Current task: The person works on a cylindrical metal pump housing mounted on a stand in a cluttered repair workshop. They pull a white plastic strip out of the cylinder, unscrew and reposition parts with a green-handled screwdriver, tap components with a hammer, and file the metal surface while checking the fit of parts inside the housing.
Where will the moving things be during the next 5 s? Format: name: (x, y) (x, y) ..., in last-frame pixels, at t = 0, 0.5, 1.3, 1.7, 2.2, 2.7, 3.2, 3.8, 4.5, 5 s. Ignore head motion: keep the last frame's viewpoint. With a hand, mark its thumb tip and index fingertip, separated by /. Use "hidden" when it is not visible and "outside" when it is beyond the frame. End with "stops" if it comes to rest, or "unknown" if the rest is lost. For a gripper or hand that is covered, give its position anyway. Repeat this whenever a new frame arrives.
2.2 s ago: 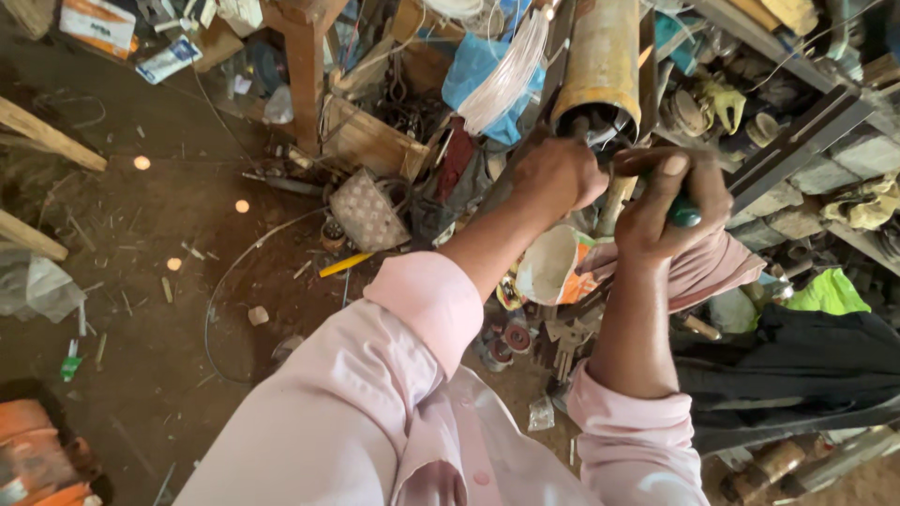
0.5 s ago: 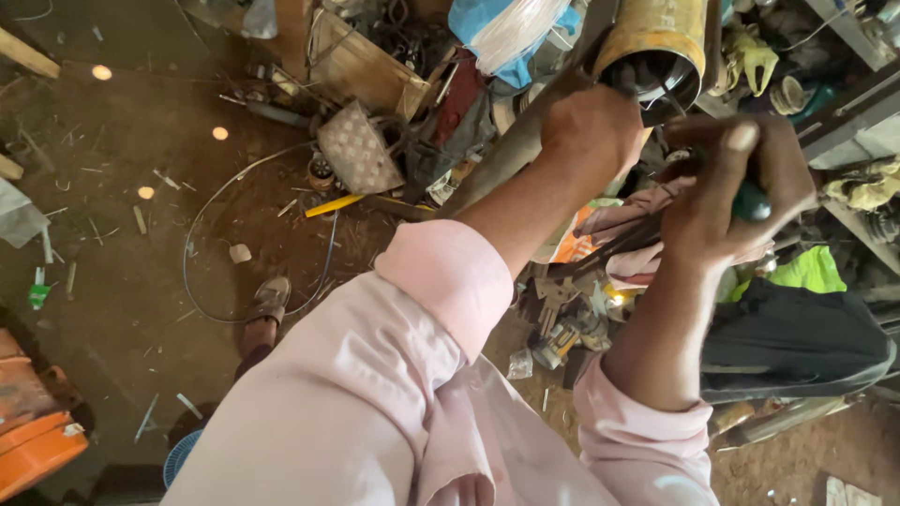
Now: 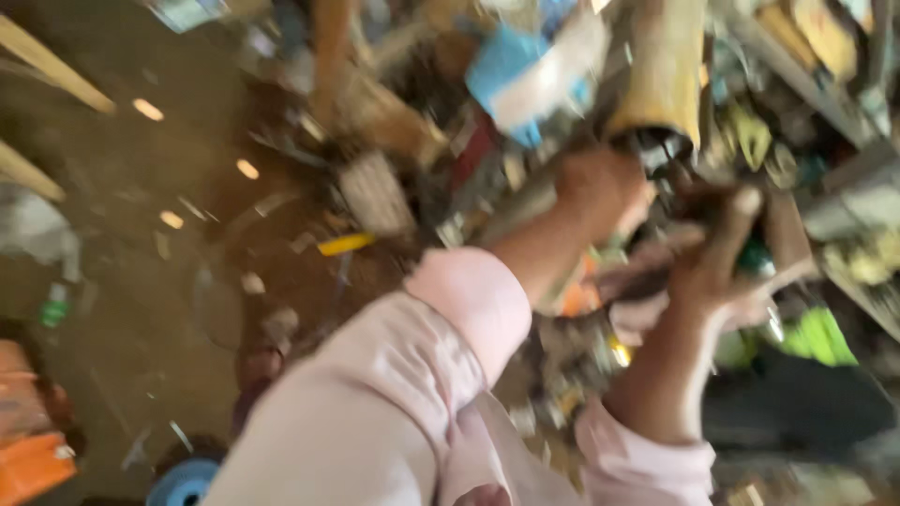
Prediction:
green-handled screwdriver: (728, 232) (324, 281) outside outside outside outside outside (265, 210) (691, 79) hidden
thin metal rod: hidden hidden hidden hidden hidden outside outside (22, 498) (325, 228) (375, 225)
left hand: (626, 205)/(622, 198) (504, 263)/(519, 215) outside outside outside outside outside (85, 333)/(82, 319) (298, 259)/(305, 251) (342, 235)/(350, 225)

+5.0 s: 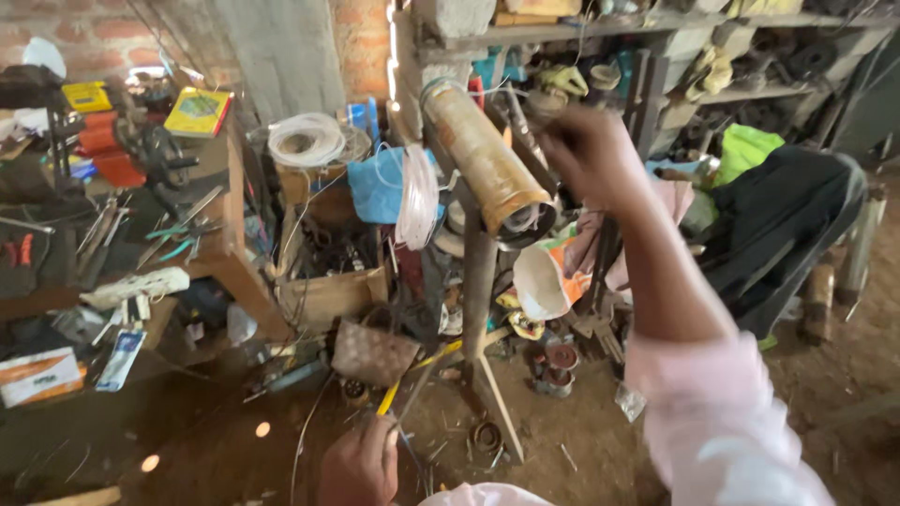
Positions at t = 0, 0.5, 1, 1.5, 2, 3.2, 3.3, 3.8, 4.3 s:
thin metal rod: (408, 405) (611, 364) (615, 294) (561, 242) (543, 222) hidden hidden hidden hidden
left hand: (394, 435)/(392, 423) (539, 369)/(549, 353) (500, 245)/(490, 216) (505, 240)/(498, 257) (510, 242)/(507, 250) (490, 233)/(478, 183) (490, 235)/(479, 185) (488, 238)/(477, 184) (489, 222)/(482, 223)
right hand: (553, 154)/(549, 151) (631, 378)/(625, 358) (647, 309)/(645, 299) (580, 256)/(578, 251) (551, 231)/(543, 227) (530, 254)/(520, 241) (530, 254)/(521, 242) (522, 246)/(520, 239) (533, 246)/(533, 244)

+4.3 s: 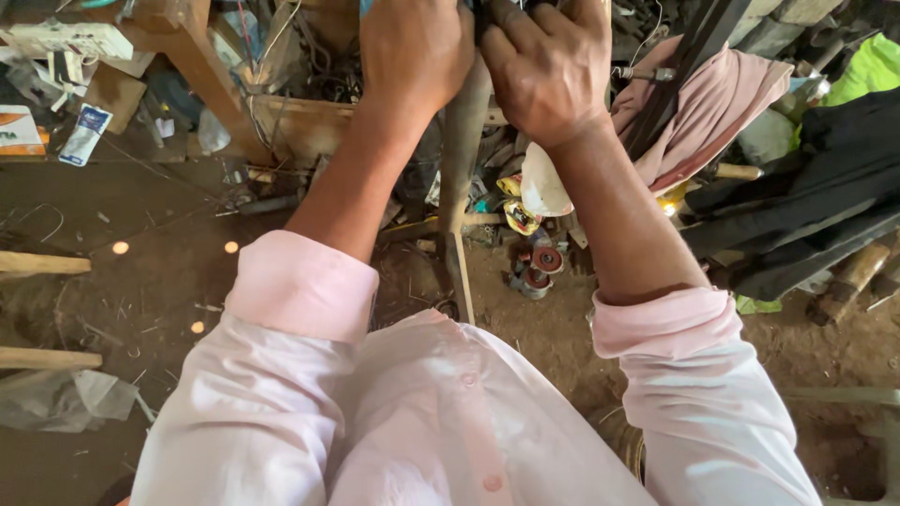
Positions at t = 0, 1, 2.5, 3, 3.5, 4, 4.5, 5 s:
right hand: (504, 50)/(505, 48) (500, 31)/(495, 28) unknown

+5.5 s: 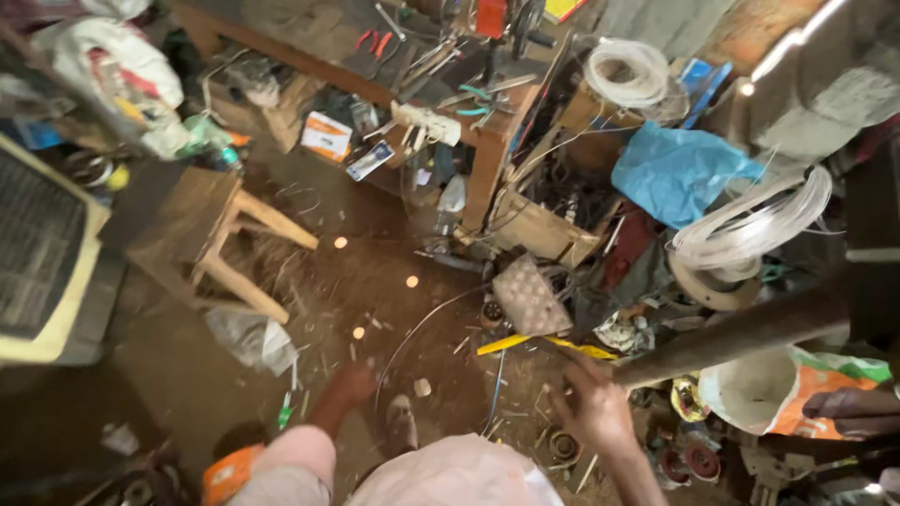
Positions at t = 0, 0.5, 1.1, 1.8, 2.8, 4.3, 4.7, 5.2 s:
red-tipped hammer with black grip: hidden (427, 71) (427, 71) (427, 71) (416, 78) (787, 490) outside outside
long flat metal file: (488, 90) (488, 90) (488, 90) (482, 100) (326, 140) (652, 322) (790, 480) outside
left hand: (386, 372)/(377, 361) (435, 226)/(431, 225) (425, 85)/(422, 67) (461, 130)/(457, 124) (305, 204)/(304, 211) (554, 358)/(562, 368) outside outside
right hand: (550, 391)/(561, 373) (546, 317)/(553, 293) (498, 273)/(510, 258) (481, 254)/(495, 245) (417, 122)/(415, 136) outside/(673, 501) outside outside

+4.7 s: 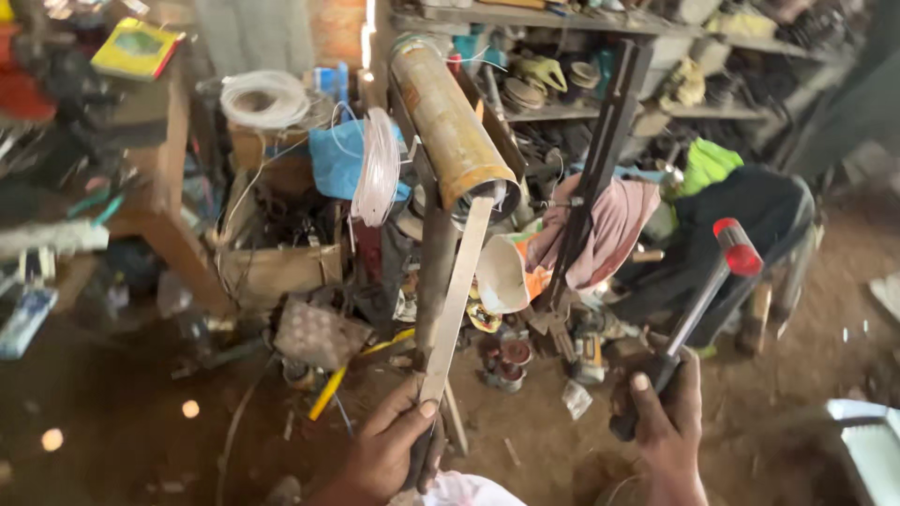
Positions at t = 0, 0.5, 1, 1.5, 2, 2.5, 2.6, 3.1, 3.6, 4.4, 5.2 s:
red-tipped hammer with black grip: (686, 326) (696, 314) (700, 319) (621, 295) (580, 274) (573, 282) (592, 275) (664, 258) (590, 289) (615, 276) (690, 352)
long flat metal file: (450, 326) (500, 303) (513, 260) (515, 261) (524, 264) (520, 256) (515, 255) (537, 272) (537, 287) (515, 256) (540, 243)
left hand: (426, 409)/(444, 393) (505, 337)/(519, 347) (524, 270)/(537, 279) (522, 271)/(534, 280) (512, 262)/(531, 282) (505, 235)/(519, 256) (504, 231)/(514, 252) (523, 258)/(542, 279) (520, 277)/(542, 297) (500, 236)/(517, 253) (538, 276)/(554, 295)
right hand: (634, 378)/(651, 343) (669, 362)/(673, 314) (697, 381)/(702, 318) (656, 351)/(650, 292) (632, 321)/(611, 268) (621, 329)/(595, 275) (621, 323)/(598, 274) (672, 305)/(656, 246) (627, 326)/(611, 278) (614, 332)/(593, 272) (665, 397)/(663, 337)

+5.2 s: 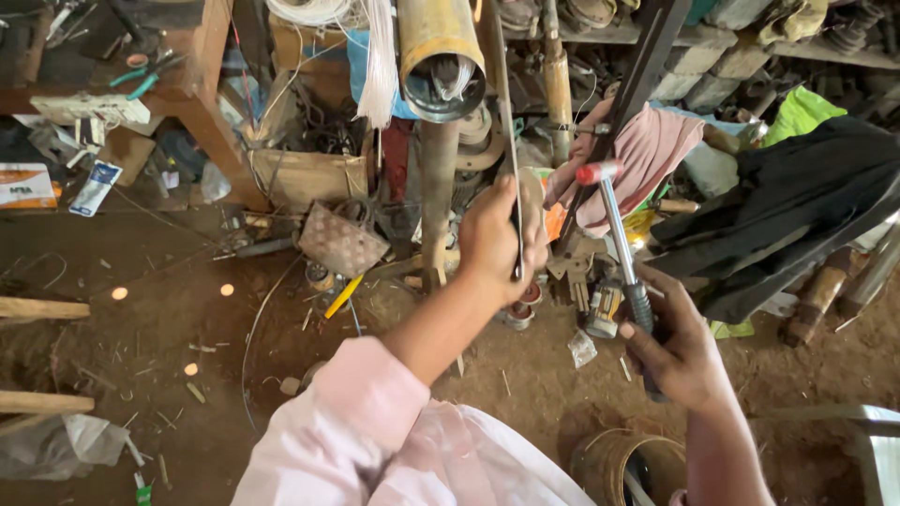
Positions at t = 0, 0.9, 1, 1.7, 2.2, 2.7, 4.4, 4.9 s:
red-tipped hammer with black grip: (626, 267) (601, 293) (604, 295) (479, 279) (420, 201) (412, 180) (371, 240) hidden
long flat metal file: (508, 141) (490, 108) (488, 109) (478, 42) (478, 42) (478, 42) hidden hidden
left hand: (504, 181)/(519, 203) (483, 189)/(491, 148) (477, 194)/(478, 145) (430, 181)/(428, 160) (385, 153)/(409, 120) (362, 145)/(390, 126) (72, 100)/(62, 95) (55, 65)/(35, 57)
right hand: (623, 331)/(638, 271) (600, 369)/(614, 315) (600, 367)/(616, 314) (476, 303)/(476, 304) (406, 214)/(399, 209) (403, 195)/(402, 195) (340, 250)/(350, 256) unknown

